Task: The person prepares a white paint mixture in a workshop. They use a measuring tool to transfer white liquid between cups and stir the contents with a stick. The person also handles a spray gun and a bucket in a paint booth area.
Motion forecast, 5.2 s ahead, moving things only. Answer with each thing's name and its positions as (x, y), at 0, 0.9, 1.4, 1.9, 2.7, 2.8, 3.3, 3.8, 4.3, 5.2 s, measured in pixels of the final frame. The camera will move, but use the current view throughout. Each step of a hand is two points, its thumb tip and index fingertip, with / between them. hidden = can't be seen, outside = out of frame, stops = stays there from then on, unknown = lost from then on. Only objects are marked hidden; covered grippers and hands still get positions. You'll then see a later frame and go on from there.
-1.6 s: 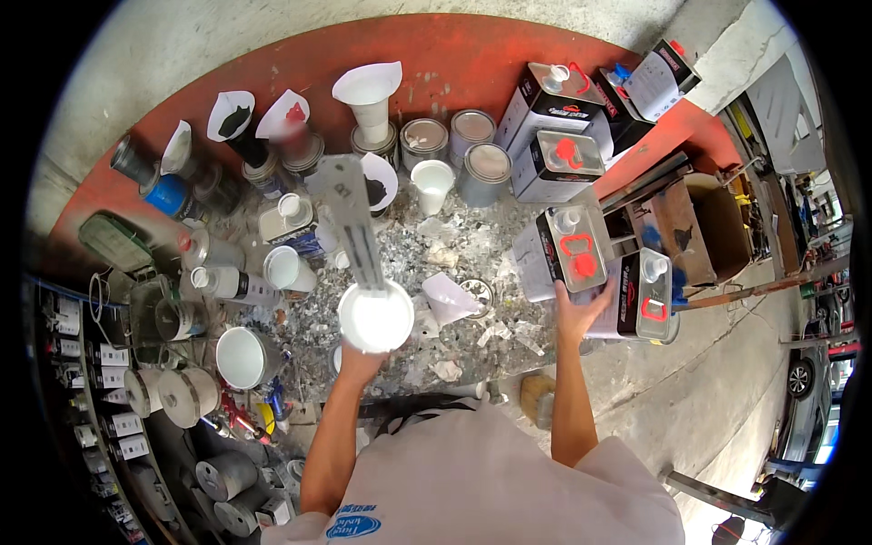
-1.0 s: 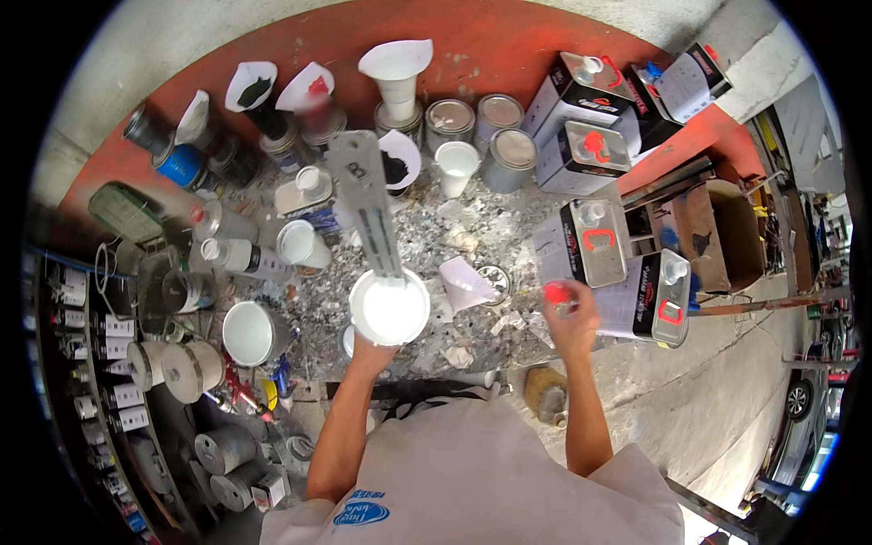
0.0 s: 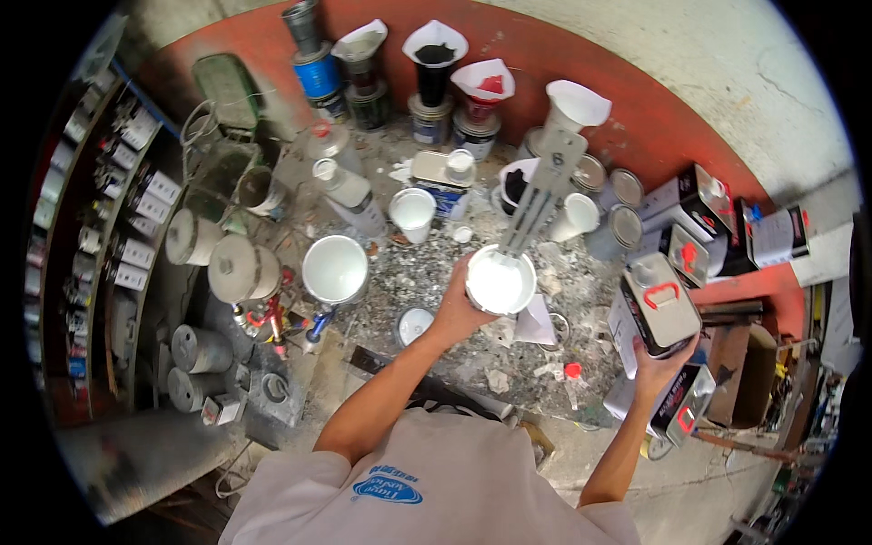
white paint mixing cup: (500, 281) (543, 276) (541, 277) (547, 281) (530, 294) (520, 292) (545, 294) (559, 296) (560, 297) (504, 310)
metal paint mixing stick: (541, 193) (597, 195) (595, 192) (602, 199) (585, 212) (572, 208) (599, 216) (623, 221) (626, 222) (552, 210)
rectangular Aosheni tin with red handle: (654, 312) (671, 303) (672, 300) (678, 314) (668, 327) (664, 327) (666, 329) (681, 333) (684, 336) (664, 314)
left hand: (505, 315)/(485, 256) (535, 309)/(519, 258) (534, 309)/(518, 258) (540, 314)/(526, 260) (528, 331)/(517, 271) (523, 330)/(510, 268) (539, 330)/(533, 270) (550, 329)/(548, 274) (553, 331)/(549, 270) (514, 340)/(504, 294)
right hand: (639, 340)/(697, 327) (670, 359)/(686, 314) (673, 355)/(686, 315) (671, 370)/(704, 325) (655, 357)/(714, 335) (653, 356)/(711, 336) (662, 379)/(730, 328) (679, 382)/(709, 333) (679, 386)/(709, 344) (656, 331)/(702, 338)

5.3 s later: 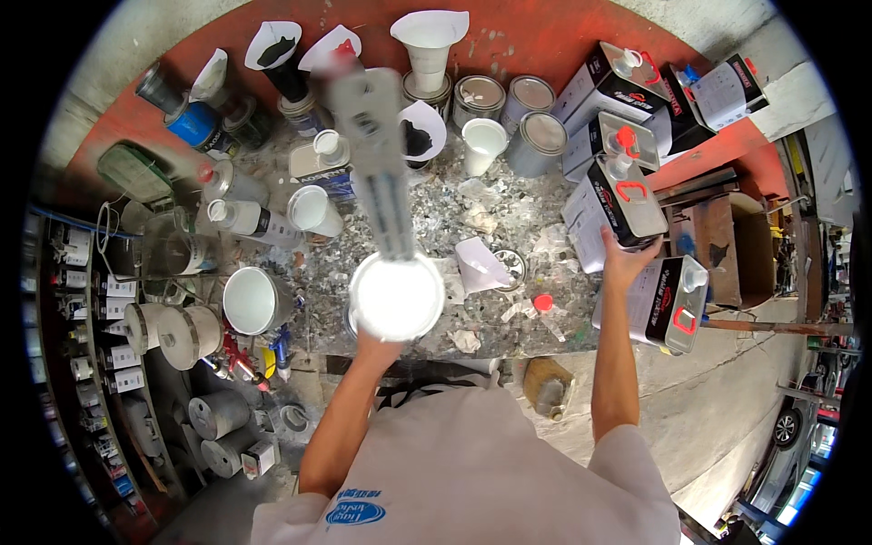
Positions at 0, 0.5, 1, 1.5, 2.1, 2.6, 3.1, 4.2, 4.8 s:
white paint mixing cup: (396, 296) (332, 378) (328, 406) (316, 400) (383, 299) (414, 251) (428, 244) (436, 242) (438, 246)
metal paint mixing stick: (380, 166) (230, 297) (280, 329) (287, 317) (293, 268) (399, 226) (398, 156) (460, 192) (437, 154)
rectangular Aosheni tin with red handle: (614, 213) (593, 238) stops
white paper cone strainer: (481, 266) (481, 266) (408, 244) (241, 286) (241, 299) stops
left hand: (429, 318)/(394, 267) (393, 377)/(334, 318) (362, 412)/(319, 355) (336, 404)/(297, 368) (398, 341)/(359, 279) (431, 300)/(388, 234) (443, 292)/(403, 229) (451, 289)/(411, 225) (454, 293)/(412, 227)
right hand: (604, 229)/(661, 233) (527, 291)/(543, 274) (451, 300)/(434, 285) (316, 307)/(289, 288) (301, 308)/(300, 278) (393, 272)/(405, 251) (400, 196)/(393, 144) (452, 230)/(434, 185) (439, 194)/(436, 161)

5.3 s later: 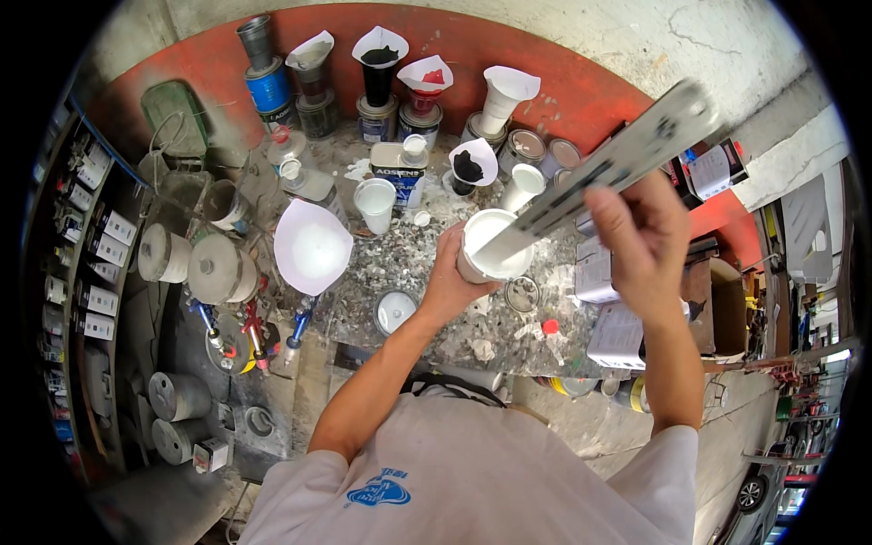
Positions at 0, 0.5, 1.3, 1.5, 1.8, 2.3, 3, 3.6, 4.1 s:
white paint mixing cup: (495, 247) (494, 244) (489, 242) (493, 244) (492, 244) (494, 248) (488, 246) (450, 257) (372, 286)
metal paint mixing stick: (594, 177) (567, 192) (570, 198) (594, 166) (561, 176) (596, 150) (605, 152) (542, 138) (366, 208)
left hand: (499, 287)/(476, 229) (499, 284)/(475, 226) (498, 282)/(472, 226) (497, 285)/(474, 228) (496, 285)/(473, 227) (491, 285)/(468, 228) (487, 279)/(461, 228) (460, 292)/(422, 242) (400, 315)/(354, 275)
right hand: (592, 193)/(584, 169) (554, 214)/(547, 189) (558, 213)/(562, 205) (598, 174)/(597, 168) (555, 196)/(559, 184) (593, 159)/(591, 158) (606, 154)/(598, 136) (544, 152)/(542, 128) (366, 239)/(357, 201)

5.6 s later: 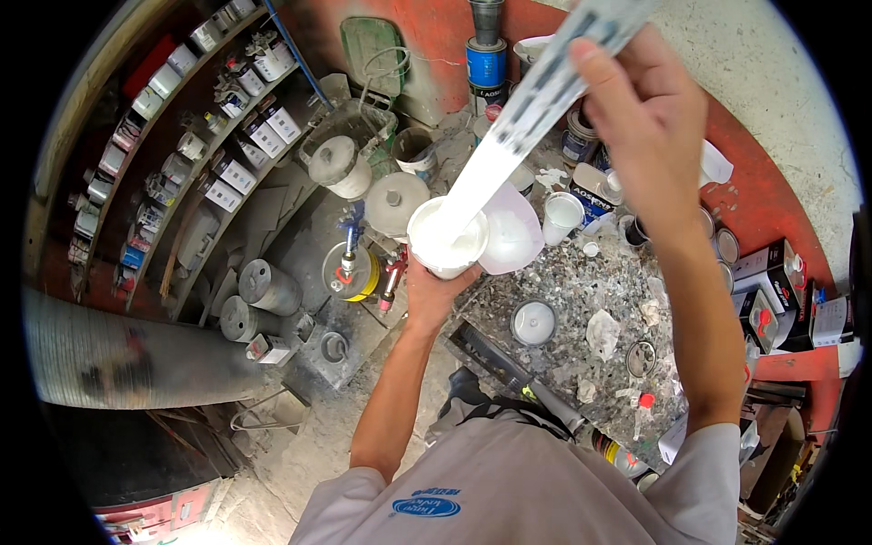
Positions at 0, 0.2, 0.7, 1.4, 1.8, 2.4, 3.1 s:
white paint mixing cup: (447, 237) (446, 236) (436, 237) (434, 242) (434, 244) (438, 247) (430, 217)
metal paint mixing stick: (534, 106) (589, 106) (615, 134) (629, 134) (634, 136) (624, 134) (512, 109)
left hand: (480, 271)/(445, 228) (480, 270)/(444, 230) (473, 272)/(449, 239) (460, 281)/(424, 246) (446, 281)/(407, 243) (440, 282)/(409, 243) (477, 269)/(444, 227)
right hand: (578, 54)/(566, 27) (678, 43)/(667, 20) (658, 112)/(657, 85) (666, 117)/(667, 91) (673, 117)/(675, 92) (692, 110)/(690, 82) (530, 81)/(530, 70)

